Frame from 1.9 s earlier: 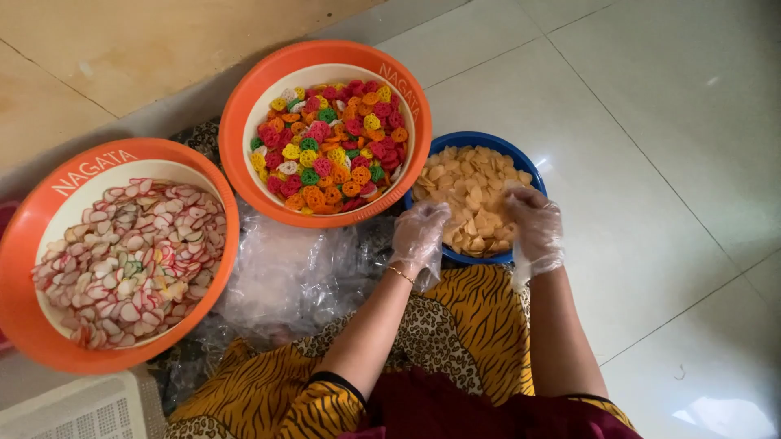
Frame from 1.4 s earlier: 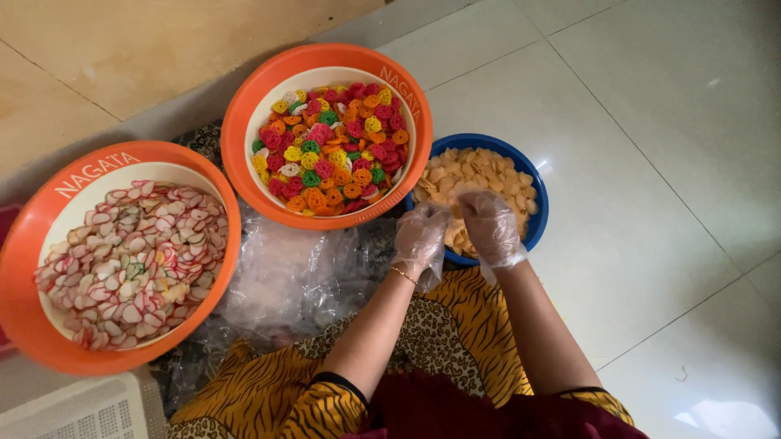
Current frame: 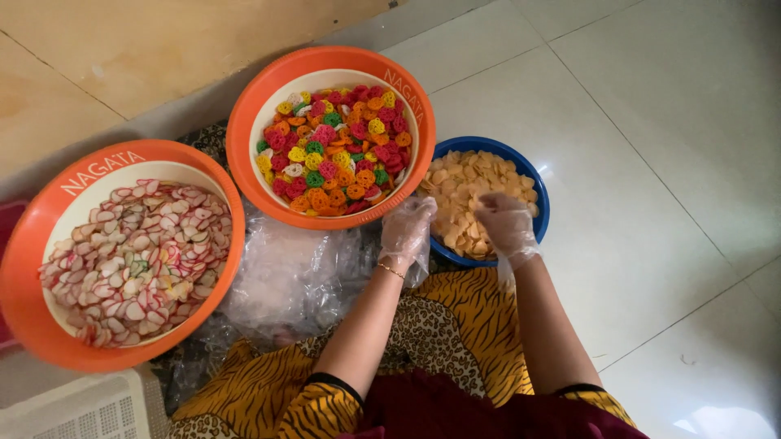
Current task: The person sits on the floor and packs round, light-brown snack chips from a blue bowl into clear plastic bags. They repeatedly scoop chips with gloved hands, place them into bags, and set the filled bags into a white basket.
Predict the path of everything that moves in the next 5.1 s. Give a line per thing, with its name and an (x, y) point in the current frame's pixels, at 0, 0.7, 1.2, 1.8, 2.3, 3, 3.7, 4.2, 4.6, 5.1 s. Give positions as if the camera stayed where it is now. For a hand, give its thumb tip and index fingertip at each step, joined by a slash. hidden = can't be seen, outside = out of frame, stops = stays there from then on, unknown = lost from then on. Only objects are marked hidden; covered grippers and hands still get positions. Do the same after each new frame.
left hand: (435, 203)/(432, 211) (432, 225)/(430, 222) (446, 214)/(442, 217) (441, 213)/(439, 216) (445, 211)/(441, 215) (444, 213)/(441, 216) (430, 206)/(421, 208) (430, 205)/(425, 210) (435, 206)/(429, 208) (439, 208)/(436, 208)
right hand: (472, 212)/(475, 199) (472, 233)/(479, 226) (485, 194)/(493, 189) (449, 210)/(448, 202) (449, 210)/(452, 201) (450, 192)/(450, 190) (451, 243)/(465, 228) (447, 241)/(455, 236) (474, 197)/(484, 197) (436, 214)/(441, 207)

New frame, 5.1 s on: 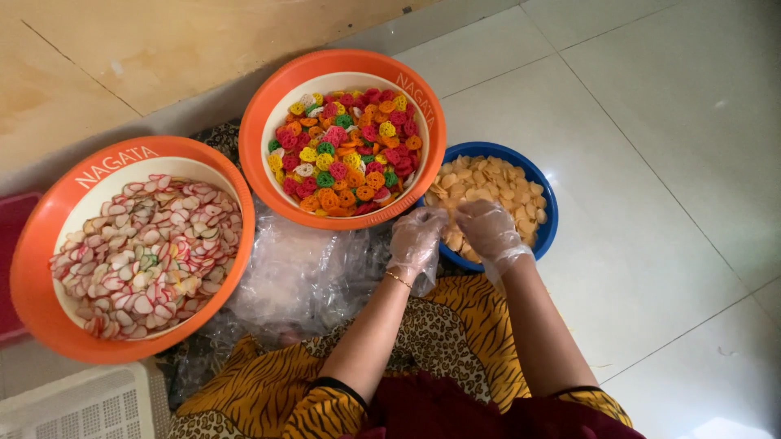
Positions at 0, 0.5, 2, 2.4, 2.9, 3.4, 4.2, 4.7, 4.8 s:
clear plastic bag of light-brown chips: (453, 222) (454, 216) (438, 229) (440, 228) (436, 228) (447, 224) (446, 224) (436, 223) (435, 223)
left hand: (448, 214)/(444, 214) (426, 203)/(451, 204) (417, 209)/(423, 215) (416, 209)/(422, 217) (415, 212)/(415, 218) (419, 212)/(424, 215) (422, 209)/(426, 214) (404, 210)/(419, 215) (402, 209)/(418, 214)
right hand: (444, 221)/(450, 213) (484, 211)/(474, 197) (452, 248)/(476, 231) (467, 239)/(480, 232) (484, 215)/(488, 221) (474, 220)/(464, 209) (473, 192)/(475, 185) (462, 252)/(476, 237) (461, 245)/(476, 239)

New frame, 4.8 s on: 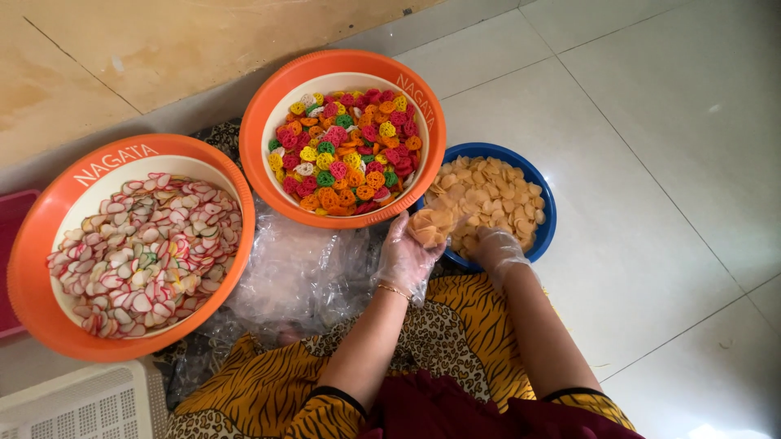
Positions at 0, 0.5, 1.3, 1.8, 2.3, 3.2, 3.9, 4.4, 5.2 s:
left hand: (403, 208)/(419, 213) (403, 212)/(415, 218) (420, 210)/(428, 217) (420, 211)/(430, 219) (419, 210)/(432, 217) (405, 212)/(419, 220) (402, 211)/(414, 220) (417, 210)/(431, 220) (417, 214)/(432, 222)
right hand: (461, 245)/(476, 239) (480, 228)/(482, 229) (465, 213)/(459, 213) (465, 205)/(459, 200) (467, 207)/(464, 204) (441, 245)/(459, 227) (474, 241)/(476, 237) (480, 192)/(493, 184) (451, 216)/(453, 212)

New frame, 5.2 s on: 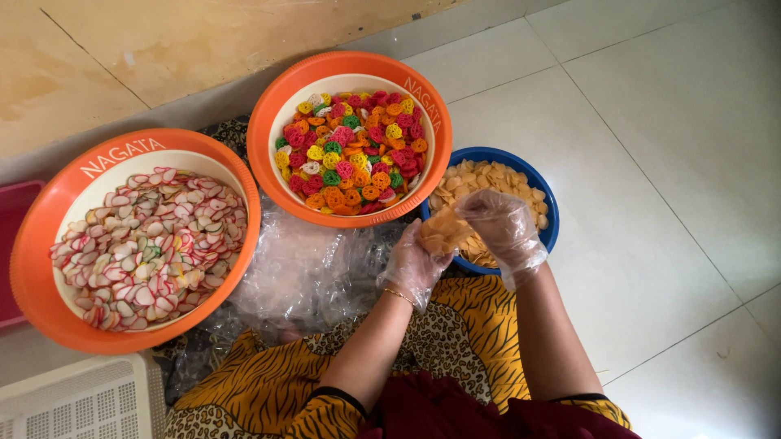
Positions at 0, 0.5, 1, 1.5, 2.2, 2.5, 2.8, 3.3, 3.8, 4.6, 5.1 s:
left hand: (421, 215)/(435, 224) (417, 215)/(432, 225) (409, 213)/(423, 221) (409, 213)/(423, 221) (416, 212)/(431, 221) (418, 211)/(431, 220) (417, 209)/(430, 220) (417, 210)/(429, 220) (417, 210)/(432, 219) (420, 216)/(419, 222) (418, 217)/(414, 226)
right hand: (455, 217)/(457, 214) (467, 201)/(472, 200) (461, 256)/(489, 226) (484, 237)/(488, 235) (473, 209)/(474, 191) (466, 219)/(465, 209) (470, 215)/(462, 210) (471, 210)/(468, 202) (467, 197)/(466, 203) (473, 266)/(483, 256) (500, 224)/(507, 221)

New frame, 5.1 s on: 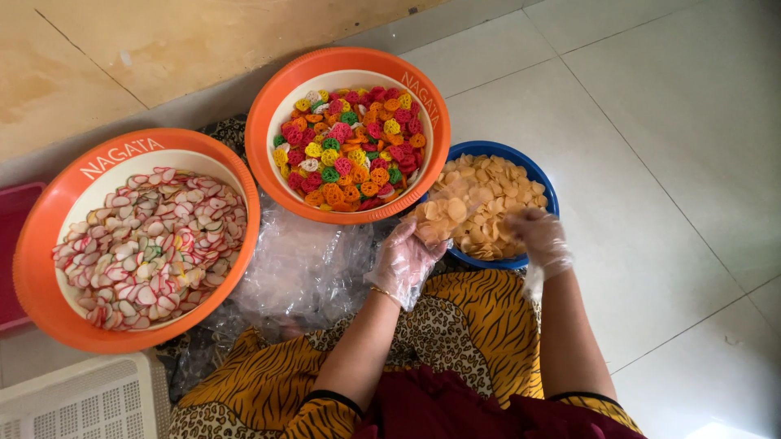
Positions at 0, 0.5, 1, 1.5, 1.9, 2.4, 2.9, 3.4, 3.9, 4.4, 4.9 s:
clear plastic bag of light-brown chips: (441, 213) (457, 213) (453, 215) (451, 219) (446, 218) (434, 209) (458, 206) (459, 216) (456, 215) (445, 212) (466, 192)
left hand: (415, 215)/(412, 223) (425, 211)/(434, 212) (424, 212)/(436, 211) (426, 209)/(443, 208) (429, 208)/(435, 206) (408, 214)/(414, 215) (421, 209)/(430, 209) (428, 217)/(438, 210) (424, 213)/(433, 211) (420, 208)/(430, 210) (455, 208)/(440, 185)
right hand: (499, 220)/(506, 217) (482, 194)/(493, 185) (474, 194)/(481, 193) (458, 214)/(457, 188) (470, 196)/(460, 181) (475, 253)/(478, 247) (499, 187)/(502, 176) (484, 197)/(485, 189) (480, 204)/(480, 198) (474, 222)/(491, 168) (477, 176)/(470, 194)

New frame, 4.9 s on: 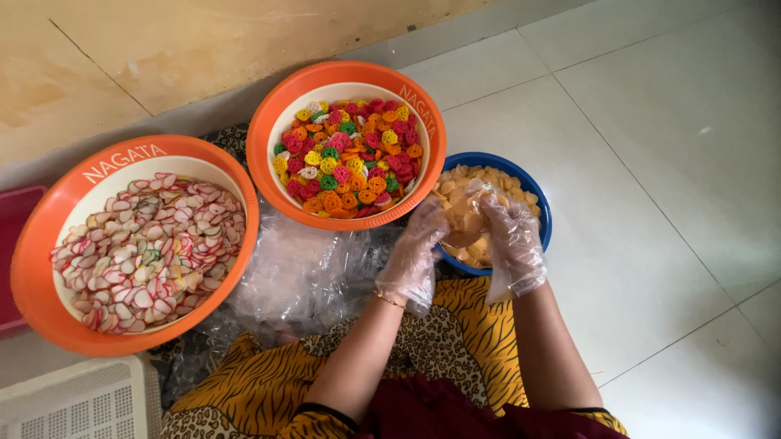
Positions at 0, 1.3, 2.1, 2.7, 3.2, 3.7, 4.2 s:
clear plastic bag of light-brown chips: (464, 212) (402, 244) (365, 208) (311, 238) (214, 291) stops
empty clear plastic bag: hidden hidden hidden hidden hidden (409, 240) (417, 213)
left hand: (453, 223)/(438, 200) (438, 217)/(434, 220) (382, 244)/(373, 216) (342, 241)/(364, 217) (387, 238)/(381, 231) (404, 243)/(392, 224) (378, 225)/(392, 219)
right hand: (474, 192)/(467, 210) (466, 204)/(464, 196) (386, 201)/(384, 202) (348, 219)/(355, 214) (461, 183)/(455, 174) (402, 227)/(408, 225) (460, 205)/(445, 205)

